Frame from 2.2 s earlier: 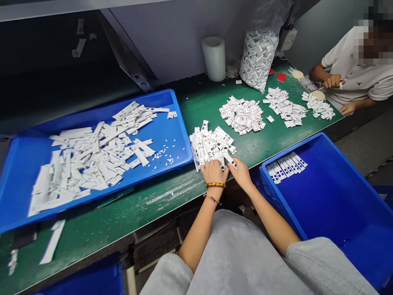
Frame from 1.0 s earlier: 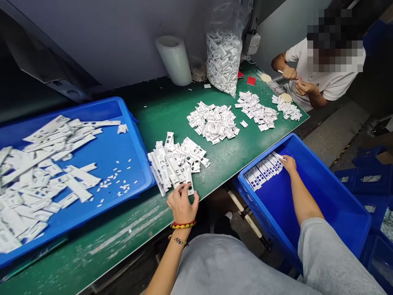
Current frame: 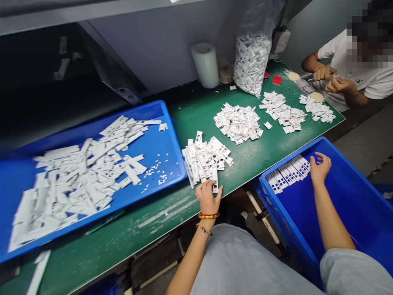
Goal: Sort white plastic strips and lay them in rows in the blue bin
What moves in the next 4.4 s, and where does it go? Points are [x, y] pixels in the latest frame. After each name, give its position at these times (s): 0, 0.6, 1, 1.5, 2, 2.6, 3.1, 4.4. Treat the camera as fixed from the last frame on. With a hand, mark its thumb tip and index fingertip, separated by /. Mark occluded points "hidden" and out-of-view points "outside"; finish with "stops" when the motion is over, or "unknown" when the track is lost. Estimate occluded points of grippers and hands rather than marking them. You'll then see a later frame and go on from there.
white plastic strip with square holes: [214, 178] [235, 175] [262, 179] [248, 167] hidden hidden hidden hidden
bunch of white plastic strips: hidden hidden hidden hidden [198, 187] [183, 200] [174, 195] [139, 165]
left hand: [218, 185]/[216, 183] [235, 191]/[236, 179] [220, 152]/[229, 148] [215, 148]/[221, 145] [180, 190]/[182, 189] [171, 209]/[170, 211] [178, 197]/[177, 201] [156, 168]/[162, 169]
right hand: [310, 157]/[312, 153] [236, 172]/[235, 171] [260, 176]/[261, 176] [239, 173]/[245, 169] [202, 176]/[209, 166] [200, 173]/[208, 166] [200, 168]/[206, 160] [203, 150]/[205, 141]

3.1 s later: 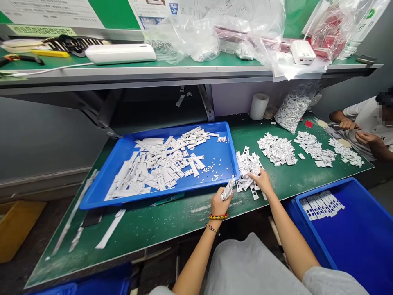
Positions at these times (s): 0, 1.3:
bunch of white plastic strips: [228, 189] [225, 157]
left hand: [232, 191]/[228, 195] [238, 161]/[234, 164]
right hand: [249, 174]/[251, 169] [248, 162]/[251, 155]

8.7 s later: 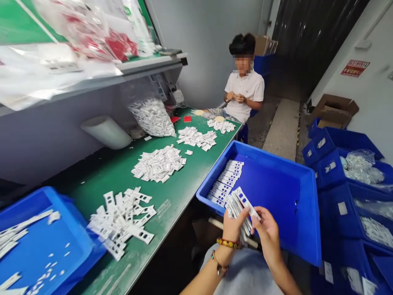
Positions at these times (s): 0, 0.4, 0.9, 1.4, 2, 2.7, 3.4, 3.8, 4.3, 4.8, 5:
bunch of white plastic strips: [239, 213] [219, 203] [214, 205] [214, 210] [216, 210] [223, 207] [212, 210] stops
white plastic strip with square holes: [247, 204] [256, 191] [280, 156] [241, 149] [230, 154] [226, 161] [238, 158] [239, 160] [237, 157] stops
left hand: [250, 206]/[244, 205] [227, 193]/[223, 195] [219, 200]/[215, 200] [221, 204]/[216, 206] [221, 206]/[219, 205] [229, 201]/[225, 199] [215, 199]/[216, 202] stops
right hand: [254, 217]/[254, 210] [265, 202]/[265, 199] [291, 166]/[293, 162] [262, 165]/[262, 163] [235, 154]/[231, 154] [229, 210]/[231, 208] [243, 160]/[242, 160] stops

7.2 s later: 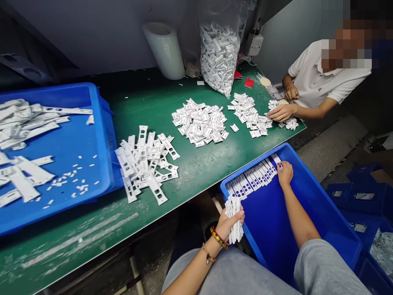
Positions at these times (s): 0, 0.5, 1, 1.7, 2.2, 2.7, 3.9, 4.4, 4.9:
right hand: [279, 164]/[278, 164] [282, 167]/[280, 167] [279, 164]/[277, 163] [275, 167]/[274, 165] [277, 165]/[275, 165] [281, 161]/[279, 161] [278, 167]/[277, 163] [276, 163]/[276, 159] [273, 171]/[272, 165]

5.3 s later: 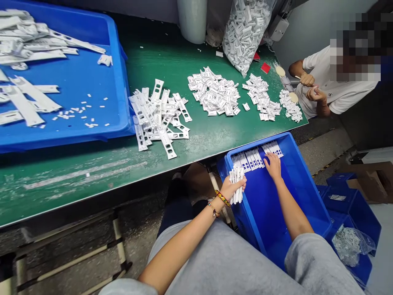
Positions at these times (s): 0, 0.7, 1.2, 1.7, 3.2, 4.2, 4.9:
right hand: [265, 159]/[264, 156] [260, 160]/[259, 159] [259, 160]/[259, 157] [262, 158]/[261, 156] [271, 149]/[270, 149] [256, 158]/[255, 158] [256, 160]/[256, 159]

